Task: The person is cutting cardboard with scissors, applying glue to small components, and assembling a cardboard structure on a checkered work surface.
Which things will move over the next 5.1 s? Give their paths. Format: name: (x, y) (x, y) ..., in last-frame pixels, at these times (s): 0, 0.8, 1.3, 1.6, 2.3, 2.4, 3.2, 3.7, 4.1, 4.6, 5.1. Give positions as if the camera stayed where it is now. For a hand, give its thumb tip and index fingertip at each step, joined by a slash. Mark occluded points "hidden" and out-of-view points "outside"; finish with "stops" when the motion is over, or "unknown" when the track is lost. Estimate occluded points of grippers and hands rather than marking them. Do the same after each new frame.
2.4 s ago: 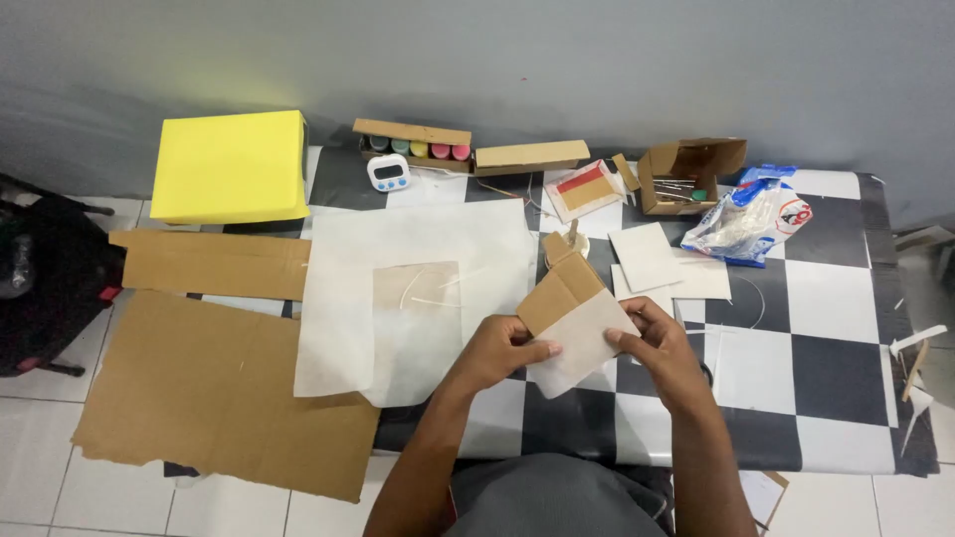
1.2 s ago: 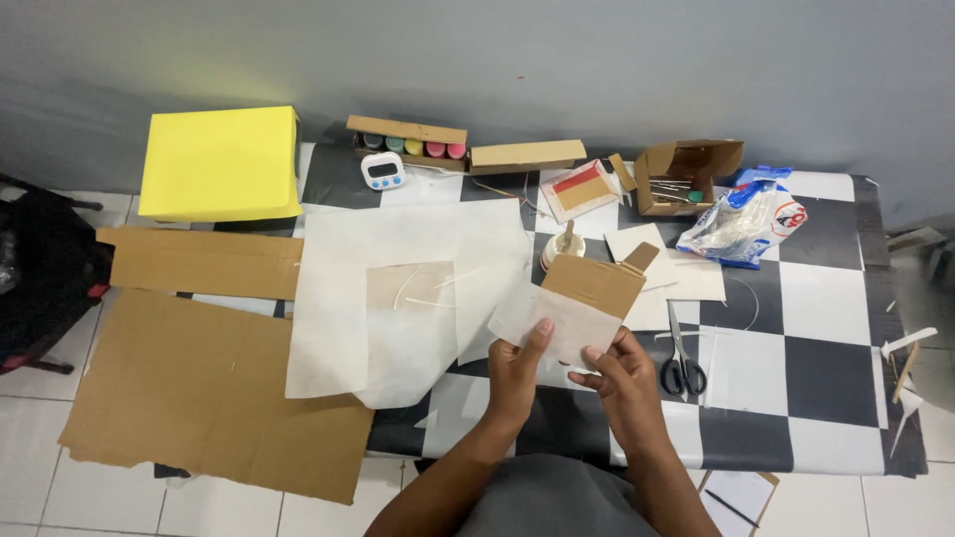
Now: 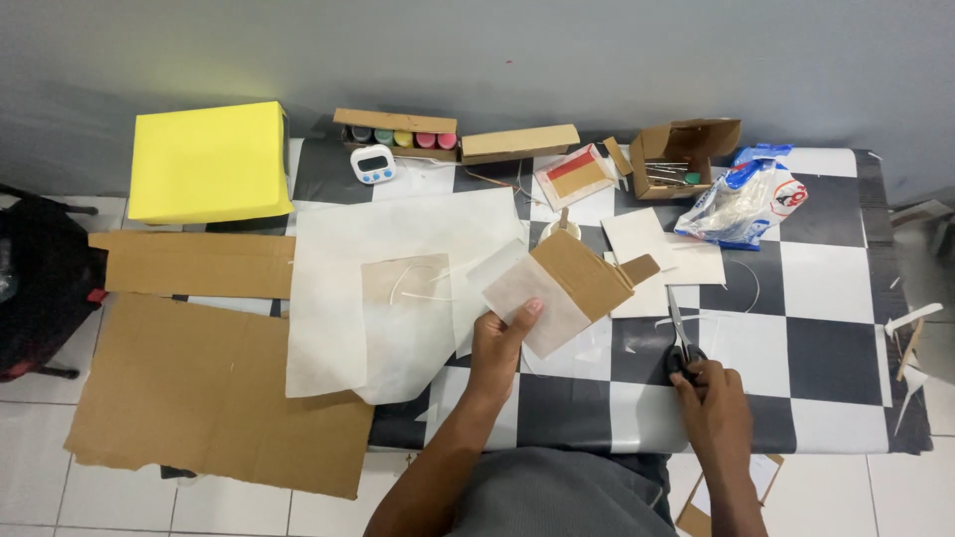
plain brown cardboard piece: (573, 280) (572, 281) (572, 284) (569, 284) (570, 285) (570, 286) (564, 303) (605, 273) (611, 249) (567, 259) (557, 260)
small white paper sheet: (525, 297) (514, 294) (513, 300) (503, 301) (501, 300) (500, 302) (463, 285) (536, 350) (563, 375) stops
black-handled scissors: (680, 342) (688, 372) (634, 382) (628, 377) (625, 377) (624, 377) (616, 384) (651, 374) (636, 364) (605, 367) (594, 363)
left hand: (538, 304)/(534, 281) (534, 303)/(538, 283) (535, 308)/(537, 288) (534, 311)/(536, 291) (530, 307)/(529, 286) (522, 301)/(513, 277) (449, 266)/(449, 250) (538, 325)/(534, 335) (579, 323)/(556, 344) (561, 275)/(558, 259) (551, 277)/(546, 254)
right hand: (678, 377)/(688, 372) (682, 402)/(678, 375) (633, 420)/(620, 372) (629, 416)/(616, 369) (627, 417)/(616, 369) (625, 417)/(615, 369) (618, 420)/(602, 375) (650, 420)/(635, 367) (627, 406)/(624, 356) (594, 406)/(596, 364) (590, 409)/(585, 362)

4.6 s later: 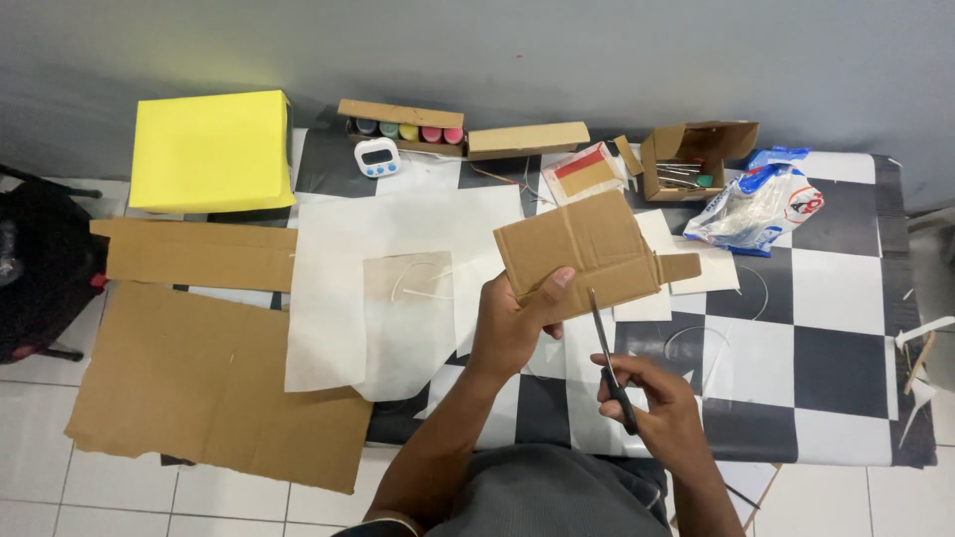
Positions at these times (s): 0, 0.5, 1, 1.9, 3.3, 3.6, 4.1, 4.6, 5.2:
plain brown cardboard piece: (575, 258) (564, 258) (566, 266) (567, 271) (563, 292) (565, 300) (562, 306) (583, 313) (511, 279)
black-handled scissors: (609, 368) (594, 363) (592, 360) (591, 346) (587, 351) (596, 360) (596, 363) (615, 338) (653, 331)
left hand: (568, 275)/(565, 257) (557, 276)/(552, 251) (559, 283)/(560, 262) (558, 267)/(561, 259) (560, 288)/(565, 277) (566, 294)/(571, 283) (569, 292)/(572, 300) (597, 308)/(603, 305) (509, 285)/(513, 276)
right hand: (596, 407)/(599, 365) (592, 411)/(588, 362) (588, 406)/(590, 359) (585, 384)/(587, 341) (583, 373)/(607, 353) (593, 371)/(624, 338) (584, 369)/(613, 328) (608, 363)/(618, 332) (638, 349)/(663, 342)

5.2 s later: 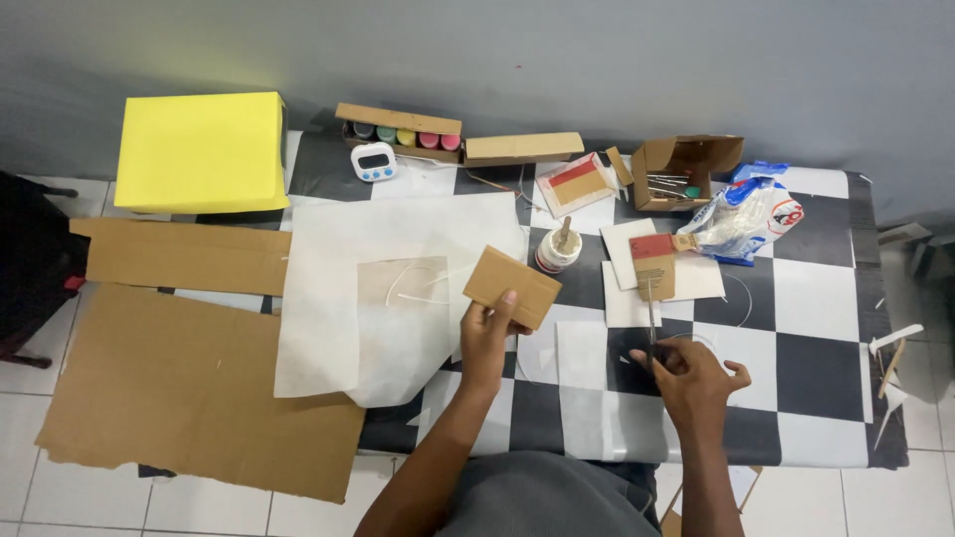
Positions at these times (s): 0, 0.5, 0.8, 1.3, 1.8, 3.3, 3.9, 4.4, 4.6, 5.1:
plain brown cardboard piece: (512, 288) (497, 298) (508, 305) (510, 304) (541, 299) (550, 335) (549, 350) (529, 338) (517, 333) (523, 347)
cardboard piece with red stripe and tab: (654, 264) (654, 264) (654, 264) (654, 255) (613, 296) (553, 309) (555, 321) (582, 307) (669, 285) (658, 281)
left hand: (511, 294)/(513, 285) (493, 308)/(485, 295) (499, 307)/(495, 300) (497, 300)/(506, 316) (524, 297)/(538, 296) (541, 304)/(556, 293) (548, 316)/(555, 316) (520, 307)/(545, 305) (498, 305)/(534, 305) (510, 325)/(523, 325)
right hand: (633, 357)/(657, 351) (648, 366)/(665, 350) (655, 339)/(666, 334) (634, 278)/(682, 237) (616, 303)/(639, 287) (573, 312)/(596, 268) (580, 312)/(593, 292) (621, 316)/(636, 311) (697, 309)/(731, 295) (566, 393)/(607, 349)

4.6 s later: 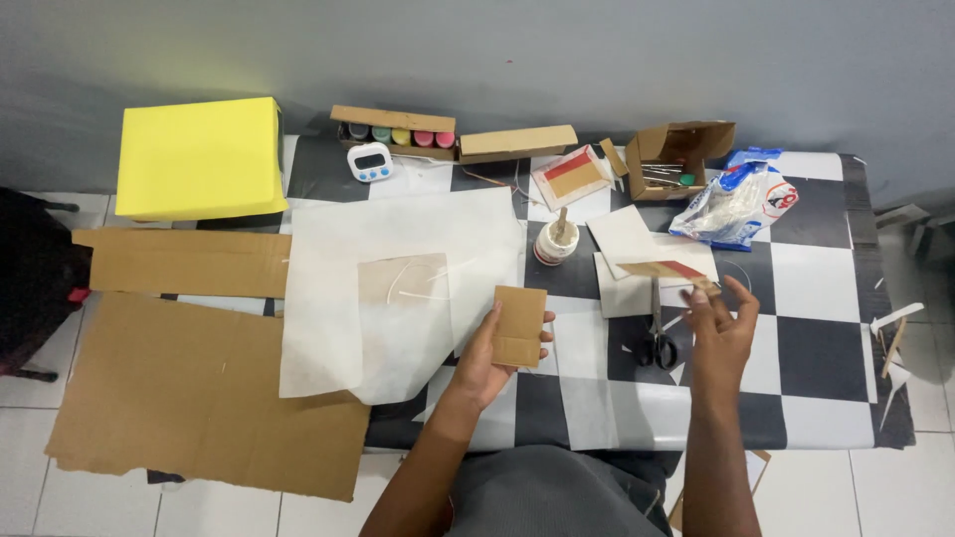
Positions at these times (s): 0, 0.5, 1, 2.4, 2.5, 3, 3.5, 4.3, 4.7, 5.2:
plain brown cardboard piece: (518, 325) (524, 339) (561, 336) (556, 347) (551, 347) (549, 327) (530, 315) (527, 310) (543, 303) (553, 310)
small white paper sheet: (594, 380) (587, 374) (589, 359) (510, 308) (509, 306) (529, 290) (513, 275) (508, 267) (514, 265) (514, 294)
left hand: (498, 298)/(534, 297) (510, 317)/(524, 317) (547, 317)/(557, 320) (488, 288)/(503, 292) (492, 287)/(506, 291) (532, 300)/(539, 287) (518, 298)/(533, 276) (518, 294)/(525, 267) (521, 299)/(515, 273) (501, 292)/(518, 289)
right hand: (694, 294)/(727, 279) (569, 384)/(607, 339) (589, 336)/(611, 308) (560, 355)/(554, 318) (558, 350)/(552, 312) (564, 333)/(566, 299) (541, 357)/(554, 320) (550, 343)/(550, 319) (565, 331)/(576, 306) (572, 335)/(570, 316)

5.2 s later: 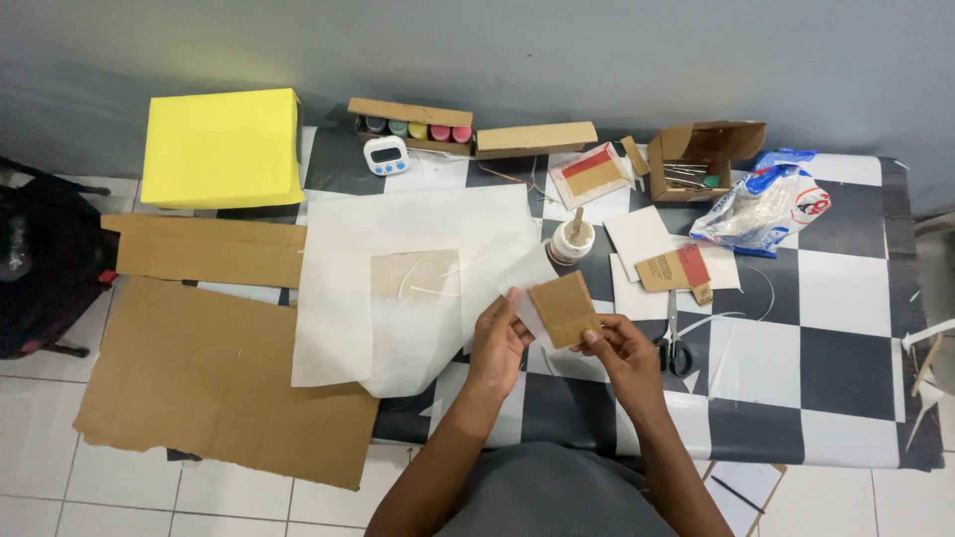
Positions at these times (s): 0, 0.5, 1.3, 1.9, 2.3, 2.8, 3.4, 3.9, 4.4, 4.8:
plain brown cardboard piece: (566, 309) (583, 329) (546, 312) (548, 315) (550, 314) (554, 322) stops
small white paper sheet: (525, 291) (386, 277) (352, 269) stops
wooden glue applicator stick: (576, 224) (576, 224) (576, 224) (576, 224) (576, 224) (576, 224) (576, 224) (578, 237) stops
left hand: (513, 289)/(530, 286) (381, 284)/(351, 273) (537, 336)/(546, 320) (550, 348)/(549, 309) (550, 347)/(546, 308) (538, 341)/(547, 323) (531, 268)/(532, 235) (577, 276)/(568, 225) stops
right hand: (584, 335)/(583, 316) (613, 314)/(603, 295) (546, 394)/(538, 365) (564, 393)/(560, 363) (583, 376)/(603, 339) (578, 374)/(607, 330) (593, 320)/(614, 290) (573, 234)/(571, 226) (585, 243)/(579, 247) (577, 242)/(576, 239)

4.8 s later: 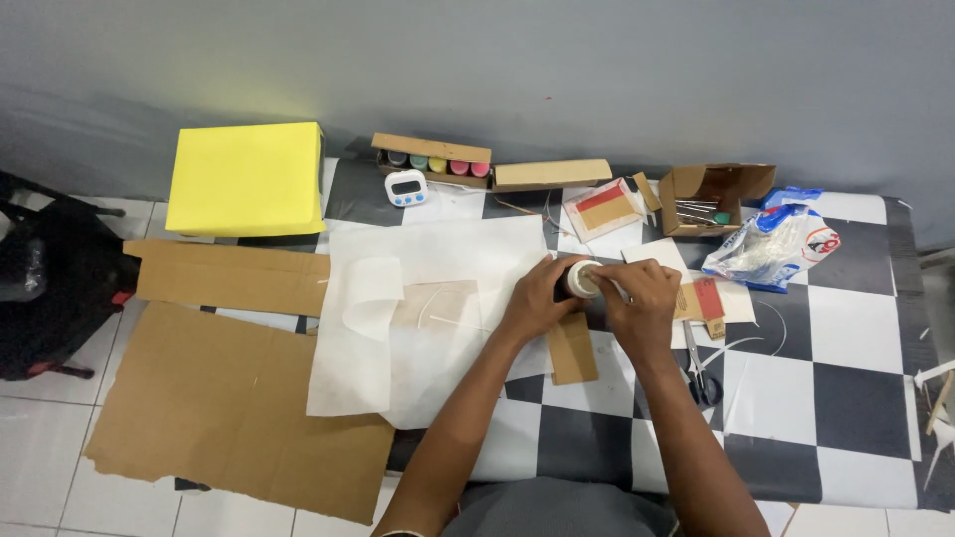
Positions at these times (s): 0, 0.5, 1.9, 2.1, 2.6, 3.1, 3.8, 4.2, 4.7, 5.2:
wooden glue applicator stick: (597, 276) (608, 270) (630, 332) (629, 334) (627, 331) (620, 336) (586, 338) (576, 339) stops
left hand: (591, 305)/(584, 260) (589, 303)/(582, 257) (552, 287)/(575, 267) (547, 285)/(567, 269) (563, 375)/(566, 358) (560, 372)/(562, 360) (566, 371)/(563, 349) stops
right hand: (596, 273)/(595, 272) (620, 264)/(621, 263) (658, 355)/(658, 351) (657, 357)/(657, 356) (652, 359)/(657, 356) (650, 367)/(651, 363) (615, 366)/(614, 353) (601, 366)/(601, 351) (592, 371)/(593, 359) (592, 376)/(592, 368)

